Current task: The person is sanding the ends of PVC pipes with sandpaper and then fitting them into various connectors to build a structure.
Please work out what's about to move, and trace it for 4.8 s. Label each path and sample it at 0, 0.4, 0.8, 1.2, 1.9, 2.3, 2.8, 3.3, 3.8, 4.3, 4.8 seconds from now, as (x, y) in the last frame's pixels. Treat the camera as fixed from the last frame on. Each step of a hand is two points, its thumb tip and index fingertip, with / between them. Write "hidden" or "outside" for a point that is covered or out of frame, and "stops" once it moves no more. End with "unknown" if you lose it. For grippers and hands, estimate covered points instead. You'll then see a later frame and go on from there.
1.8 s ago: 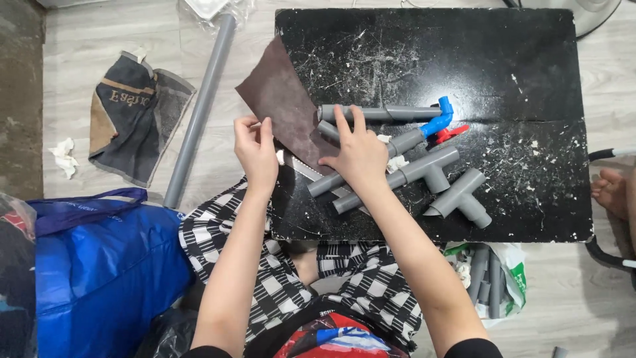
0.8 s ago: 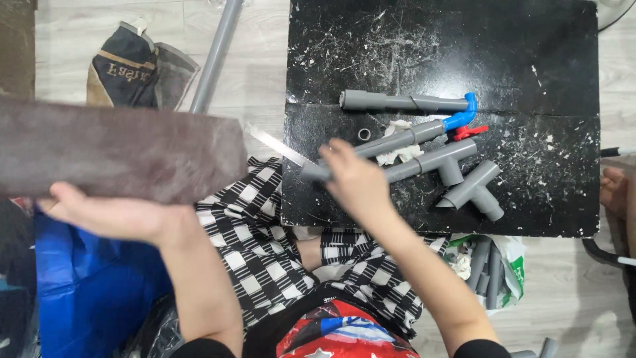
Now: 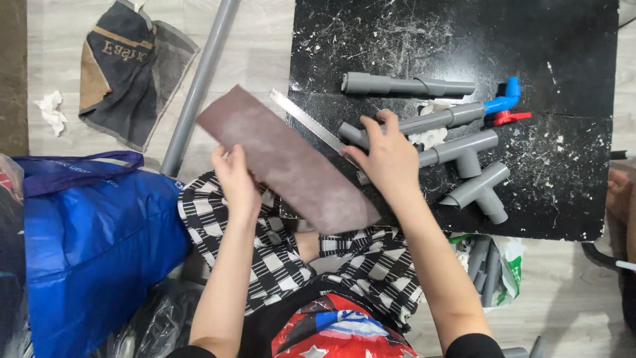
maroon sandpaper sheet: (286, 161) (316, 162) (320, 154) (323, 150) (324, 146) (317, 140) (323, 141) (323, 139) stops
short gray PVC pipe: (360, 139) (374, 179) (356, 189) (342, 181) (344, 202) (332, 183) (361, 195) (353, 183) (349, 182) (341, 178) (343, 164)
left hand: (242, 142)/(232, 140) (310, 154)/(293, 129) (318, 156)/(317, 142) (341, 127)/(323, 109) (340, 127)/(324, 104) (337, 128)/(322, 107) (325, 145)/(328, 138) (337, 209)/(332, 157) (335, 209)/(333, 151) stops
right hand: (346, 150)/(365, 121) (383, 155)/(362, 156) (348, 194)/(348, 176) (343, 185)/(342, 171) (347, 206)/(347, 191) (333, 186)/(339, 177) (366, 185)/(362, 187) (347, 190)/(353, 174) (339, 186)/(353, 173) (339, 183)/(346, 172) (346, 173)/(354, 161)

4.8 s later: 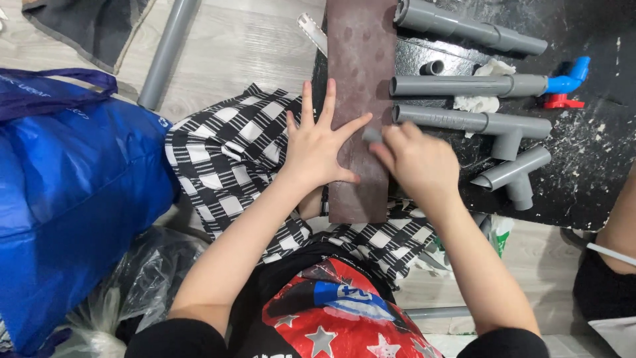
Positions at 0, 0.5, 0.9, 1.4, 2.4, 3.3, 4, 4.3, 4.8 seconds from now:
short gray PVC pipe: (376, 137) (374, 167) (368, 136) (367, 170) (370, 166) (372, 166) (374, 165) (379, 169) (377, 157)
right hand: (377, 150)/(389, 136) (370, 174)/(382, 162) (368, 143)/(376, 130) (367, 174)/(373, 163) (367, 173)/(382, 162) (365, 175)/(388, 175) (366, 167)/(387, 171) (373, 173)/(390, 170) (376, 158)/(398, 157)

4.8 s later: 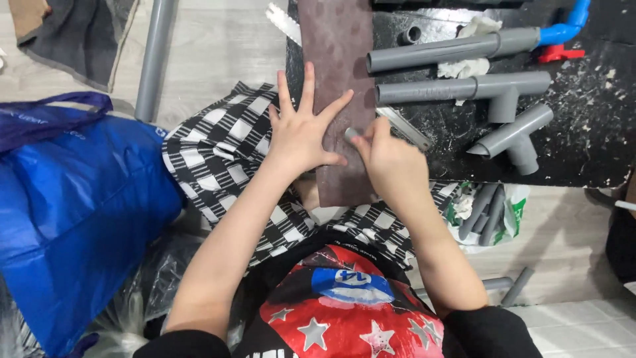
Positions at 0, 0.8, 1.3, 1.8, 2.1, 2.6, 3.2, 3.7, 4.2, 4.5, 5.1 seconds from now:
short gray PVC pipe: (356, 138) (366, 165) (362, 140) (367, 159) (360, 154) (357, 138) (355, 139) (354, 144) (360, 162) (360, 157) (352, 140)
right hand: (354, 140)/(377, 136) (364, 177)/(373, 161) (363, 151)/(374, 146) (371, 169)/(377, 171) (362, 165)/(372, 166) (360, 145)/(369, 147) (354, 137)/(362, 153) (357, 140)/(364, 157) (362, 159)/(371, 173) (358, 164)/(375, 169) (348, 151)/(365, 148)

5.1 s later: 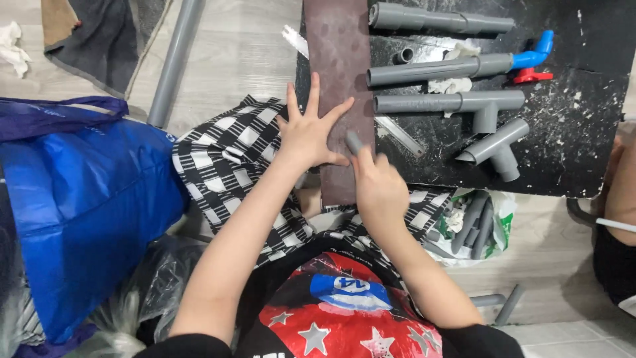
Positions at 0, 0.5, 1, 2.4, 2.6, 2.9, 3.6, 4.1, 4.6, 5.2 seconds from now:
short gray PVC pipe: (357, 146) (355, 138) (361, 156) (362, 164) (363, 165) (368, 172) (363, 165) (364, 172) (362, 140) (363, 144)
right hand: (353, 156)/(368, 154) (356, 147)/(374, 146) (366, 144)/(366, 156) (367, 191)/(360, 162) (369, 185)/(368, 169) (371, 186)/(375, 180) (367, 177)/(368, 163) (372, 203)/(364, 172) (361, 156)/(370, 145) (366, 161)/(370, 153)

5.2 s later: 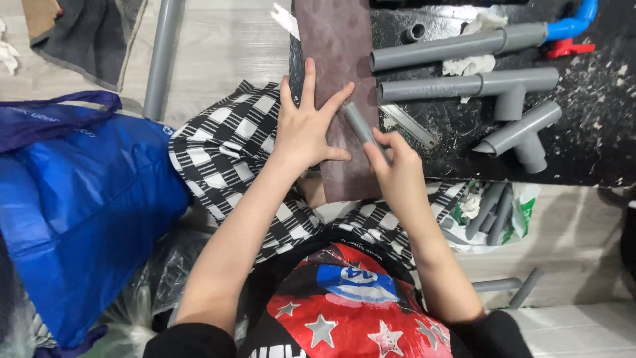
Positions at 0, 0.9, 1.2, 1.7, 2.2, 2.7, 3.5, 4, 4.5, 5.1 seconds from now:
short gray PVC pipe: (364, 130) (356, 139) (356, 137) (362, 130) (368, 153) (361, 143) (354, 127) (364, 158) (360, 129) (359, 124)
left hand: (342, 158)/(351, 86) (342, 156)/(348, 84) (339, 155)/(347, 85) (341, 158)/(351, 84) (341, 156)/(348, 82) (340, 158)/(349, 84) (337, 152)/(346, 80) (336, 149)/(346, 72) (342, 149)/(345, 78) (339, 148)/(338, 76)
right hand: (368, 150)/(373, 140) (368, 170)/(361, 138) (361, 164)/(356, 138) (366, 162)/(365, 130) (369, 174)/(380, 166) (365, 163)/(370, 158) (362, 154)/(361, 133) (368, 186)/(363, 160) (365, 152)/(365, 139) (364, 132)/(366, 130)

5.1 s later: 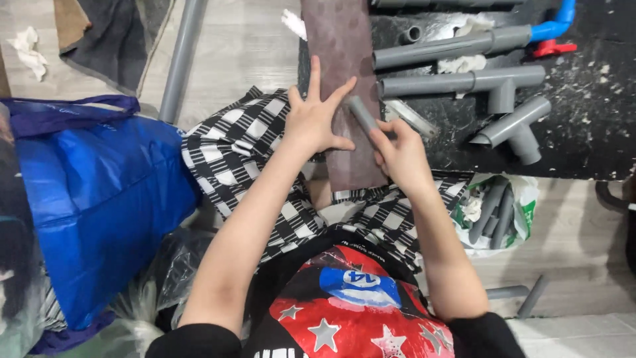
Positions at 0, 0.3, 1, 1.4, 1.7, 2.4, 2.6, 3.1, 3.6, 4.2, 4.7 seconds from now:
short gray PVC pipe: (370, 123) (390, 175) (415, 194) (391, 180) (417, 170) (443, 172) (470, 179) (486, 197) (511, 230) (509, 222) (511, 208)
straight gray pipe assembly with couplings: (447, 2) (447, 2) (447, 2) (447, 2) (445, 10) (402, 37) (389, 103) (336, 144) (321, 171) (335, 171) (352, 169)
left hand: (350, 147)/(351, 81) (353, 149)/(353, 88) (396, 179)/(395, 178) (368, 154)/(369, 158) (386, 50)/(399, 15) (371, 50)/(340, 20) (308, 102)/(303, 84) (241, 138)/(250, 114) (222, 169)/(224, 121) (238, 161)/(239, 125) (264, 164)/(256, 128)
right hand: (374, 130)/(376, 130) (400, 180)/(392, 170) (417, 203)/(412, 191) (400, 195)/(397, 183) (422, 185)/(421, 169) (445, 187)/(448, 169) (471, 192)/(476, 173) (479, 215)/(495, 192) (500, 243)/(530, 231) (502, 233)/(529, 224) (513, 225)/(533, 211)

